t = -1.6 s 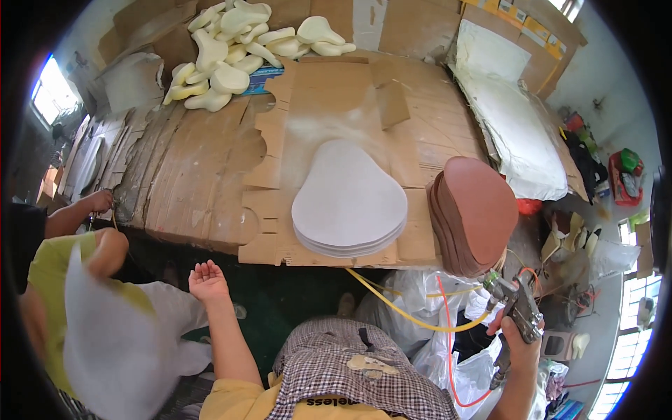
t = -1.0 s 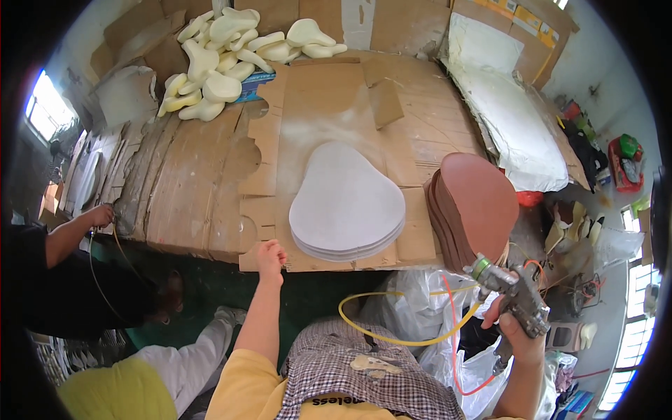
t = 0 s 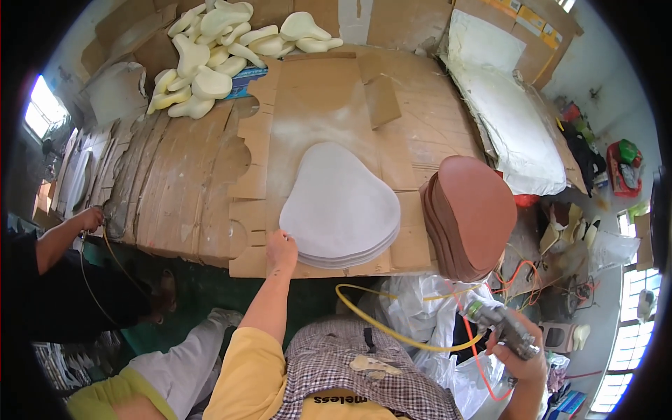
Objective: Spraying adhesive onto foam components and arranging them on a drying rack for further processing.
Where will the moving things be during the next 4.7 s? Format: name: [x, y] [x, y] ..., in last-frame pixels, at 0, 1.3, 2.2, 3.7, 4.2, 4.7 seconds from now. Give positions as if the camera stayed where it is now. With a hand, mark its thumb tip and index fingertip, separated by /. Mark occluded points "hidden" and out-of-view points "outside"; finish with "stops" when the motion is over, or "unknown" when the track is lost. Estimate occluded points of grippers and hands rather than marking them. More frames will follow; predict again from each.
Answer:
metal spray gun with yellow hose: [506, 328] [491, 276] [430, 251] [495, 358] [500, 323] [488, 353]
gray saddle-shaped sheet: [339, 207] [346, 199] [192, 242] hidden hidden hidden
left hand: [289, 240]/[284, 234] [310, 226]/[312, 226] [175, 237]/[168, 217] [225, 279]/[229, 276] [222, 284]/[226, 286] [235, 277]/[239, 277]
right hand: [492, 350]/[500, 315] [463, 288]/[457, 255] [434, 269]/[432, 234] [482, 380]/[489, 342] [486, 339]/[488, 314] [476, 375]/[481, 338]

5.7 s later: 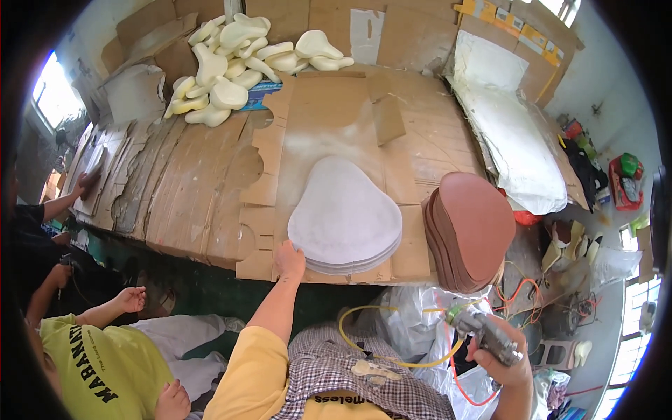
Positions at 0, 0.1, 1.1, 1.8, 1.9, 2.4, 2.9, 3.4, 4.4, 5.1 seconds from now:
metal spray gun with yellow hose: [484, 331] [488, 331] [503, 321] [488, 355] [478, 347] [508, 328] [500, 319] [482, 336] [503, 298] [460, 272]
gray saddle-shaped sheet: [344, 215] [344, 215] [336, 207] [185, 267] [189, 275] [193, 282] [129, 259] [129, 259] hidden hidden
left hand: [299, 249]/[291, 244] [298, 249]/[291, 245] [285, 216]/[276, 196] [154, 263]/[143, 250] [149, 267]/[140, 257] [144, 280]/[140, 276] [144, 297]/[149, 289] [283, 252]/[281, 245] [296, 248]/[294, 247] [311, 236]/[310, 234]
right hand: [477, 350]/[485, 315] [475, 357]/[483, 323] [495, 342]/[495, 311] [479, 379]/[481, 342] [470, 371]/[471, 333] [494, 345]/[502, 316] [489, 342]/[494, 307] [473, 361]/[476, 322] [502, 318]/[498, 304] [458, 288]/[462, 254]

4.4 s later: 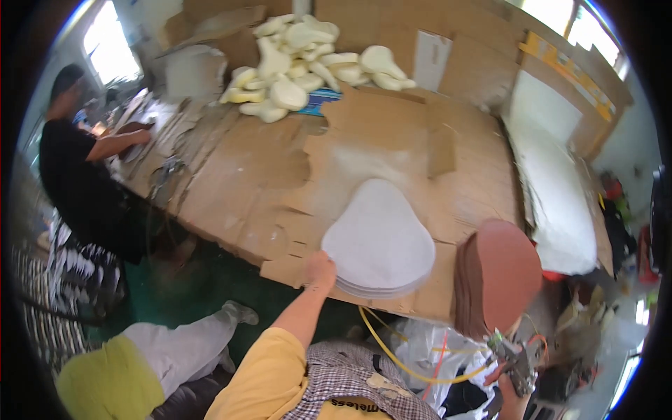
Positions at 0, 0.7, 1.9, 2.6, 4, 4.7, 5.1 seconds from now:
metal spray gun with yellow hose: [512, 359] [480, 325] [487, 362] [491, 402] [507, 368] [516, 371] [514, 359]
gray saddle-shaped sheet: [378, 238] [376, 246] [186, 267] [139, 350] hidden hidden hidden
left hand: [329, 260]/[327, 259] [347, 253]/[347, 250] [215, 304]/[217, 305] [238, 301]/[246, 302] [281, 281]/[284, 286] [328, 261]/[328, 257] [331, 261]/[326, 252]
right hand: [505, 378]/[505, 363] [475, 340]/[487, 308] [476, 371]/[486, 335] outside/[489, 389] [491, 383]/[506, 352] [504, 389]/[516, 358] [497, 378]/[511, 347]

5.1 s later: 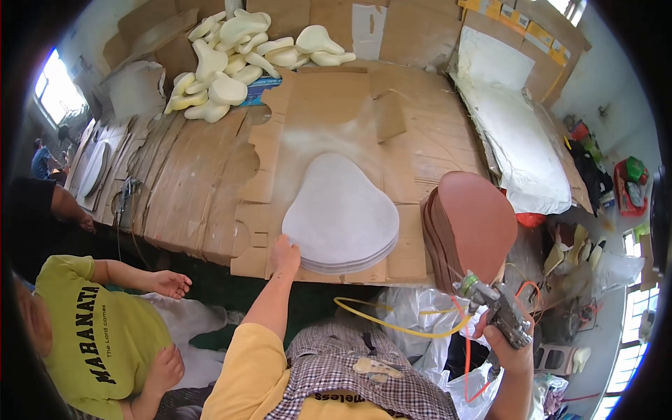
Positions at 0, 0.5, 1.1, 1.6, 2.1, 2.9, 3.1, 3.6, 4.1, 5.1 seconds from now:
metal spray gun with yellow hose: [499, 308] [497, 329] [491, 320] [487, 336] [488, 356] [487, 355] [473, 338] [489, 333] [481, 337] [501, 325]
gray saddle-shaped sheet: [339, 213] [340, 213] [340, 213] [243, 249] [200, 262] [94, 270] [94, 270] hidden hidden hidden
gray saddle-shaped sheet: hidden hidden hidden [334, 218] [334, 218] [334, 218] [334, 218] [340, 215] [340, 213] [338, 205]
left hand: [293, 246]/[286, 238] [292, 245]/[290, 244] [297, 248]/[293, 248] [189, 238]/[197, 230] [151, 282]/[167, 275] [207, 309]/[209, 307] [243, 278]/[245, 278] [290, 250]/[288, 244] [295, 248]/[289, 243] [309, 230]/[301, 218]
right hand: [485, 331]/[492, 295] [484, 350]/[490, 315] [481, 339]/[483, 309] [477, 354]/[480, 323] [477, 379]/[482, 341] [474, 377]/[479, 341] [461, 364]/[466, 322] [477, 354]/[482, 318] [474, 358]/[479, 324] [491, 343]/[498, 311]

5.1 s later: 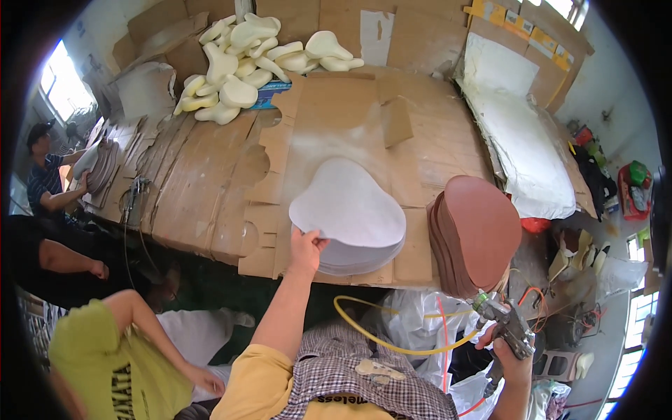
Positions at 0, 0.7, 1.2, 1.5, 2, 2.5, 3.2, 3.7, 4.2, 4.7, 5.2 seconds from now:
metal spray gun with yellow hose: [505, 322] [493, 355] [514, 338] [485, 344] [502, 321] [496, 325] [507, 312] [505, 328] [515, 340] [487, 326] [505, 344]
gray saddle-shaped sheet: [348, 207] [211, 240] [102, 221] [102, 221] hidden hidden hidden hidden hidden hidden hidden
gray saddle-shaped sheet: [352, 255] [352, 255] [352, 255] [352, 255] [352, 255] [349, 214] [350, 215] [348, 204] [224, 231] [201, 271] [195, 291]
left hand: [318, 232]/[310, 220] [159, 251]/[153, 241] [151, 286]/[160, 262] [216, 284]/[225, 277] [274, 259]/[278, 258] [301, 250]/[296, 242] [301, 240]/[300, 241] [308, 215]/[303, 200] [185, 240]/[181, 221] [152, 268]/[147, 257] [163, 279]/[167, 266]
right hand: [495, 339]/[502, 309] [482, 378]/[487, 342] [502, 355]/[513, 323] [472, 369]/[477, 331] [489, 336]/[498, 305] [480, 347]/[486, 313] [495, 332]/[503, 300] [494, 348]/[498, 316] [501, 360]/[506, 328] [471, 348]/[480, 309] [491, 361]/[499, 331]

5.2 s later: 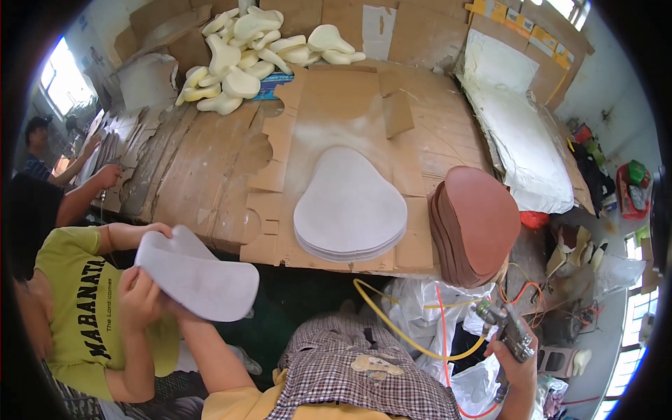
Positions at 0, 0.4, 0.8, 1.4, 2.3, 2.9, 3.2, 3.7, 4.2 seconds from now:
metal spray gun with yellow hose: [508, 327] [492, 300] [502, 300] [503, 320] [495, 335] [497, 328] [516, 321] [492, 295] [505, 326]
gray saddle-shaped sheet: [196, 277] [120, 311] hidden hidden hidden hidden hidden hidden hidden
gray saddle-shaped sheet: [350, 204] [350, 204] [350, 204] [352, 202] [352, 204] [260, 229] [192, 241] [198, 256] [133, 337]
left hand: [165, 263]/[169, 251] [231, 289]/[235, 291] [287, 244]/[288, 240] [301, 234]/[296, 227] [304, 235]/[300, 236] [205, 232]/[213, 223] [165, 259]/[169, 254] [170, 279]/[175, 275] [204, 290]/[212, 287]
right hand: [495, 343]/[501, 314] [479, 322]/[484, 286] [488, 317]/[493, 285] [488, 344]/[495, 310] [486, 352]/[491, 320] [486, 349]/[487, 314] [503, 338]/[511, 305] [479, 320]/[487, 281] [492, 343]/[498, 314]

